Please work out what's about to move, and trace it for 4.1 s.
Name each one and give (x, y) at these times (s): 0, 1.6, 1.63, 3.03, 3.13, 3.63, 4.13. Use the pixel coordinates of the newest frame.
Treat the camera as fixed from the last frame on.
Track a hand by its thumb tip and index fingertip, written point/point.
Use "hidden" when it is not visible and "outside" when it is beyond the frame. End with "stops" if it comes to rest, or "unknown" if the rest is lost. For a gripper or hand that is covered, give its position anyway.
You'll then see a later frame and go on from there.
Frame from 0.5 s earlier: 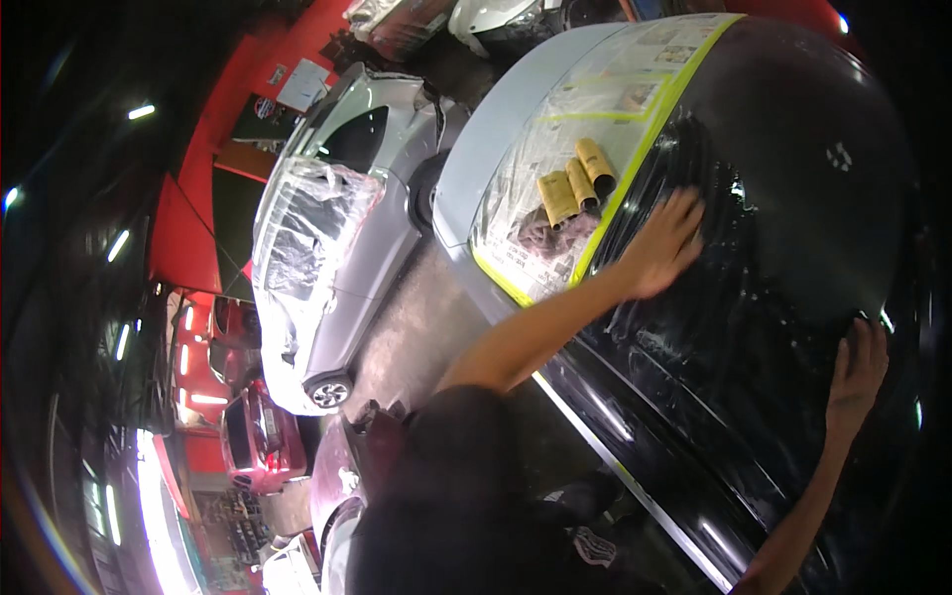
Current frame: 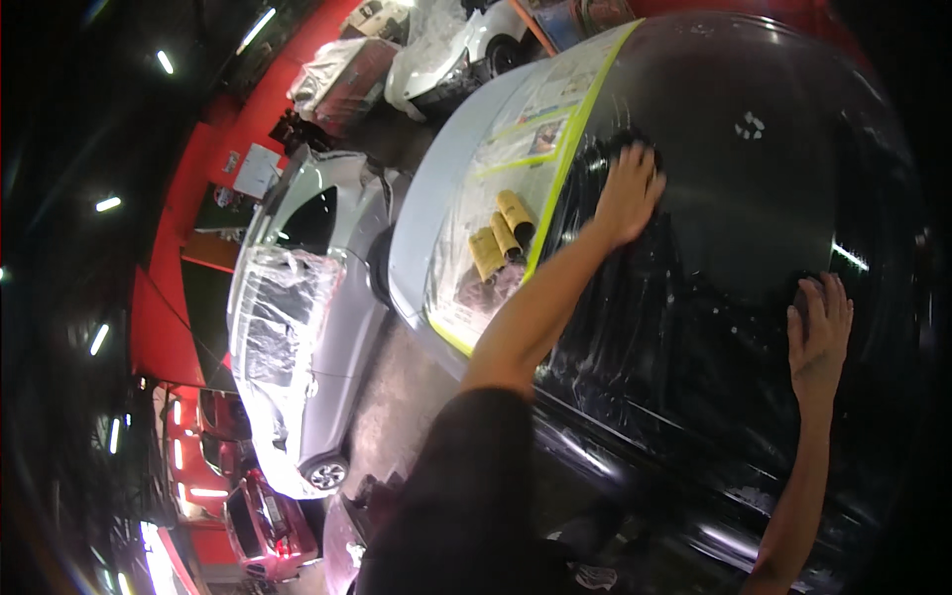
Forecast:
small dark sandpaper piece: (638, 164) (599, 168) (592, 154) (593, 206) (600, 195) (596, 274) (655, 194)
left hand: (658, 188)/(651, 160) (610, 181)/(607, 157) (607, 173)/(602, 150) (611, 210)/(606, 178) (612, 199)/(608, 169) (615, 284)/(619, 239) (665, 223)/(665, 186)
right hand: (800, 308)/(808, 282) (790, 310)/(798, 284) (790, 307)/(798, 280) (810, 333)/(817, 305) (811, 335)/(818, 307) (804, 328)/(812, 300) (802, 319)/(811, 291)

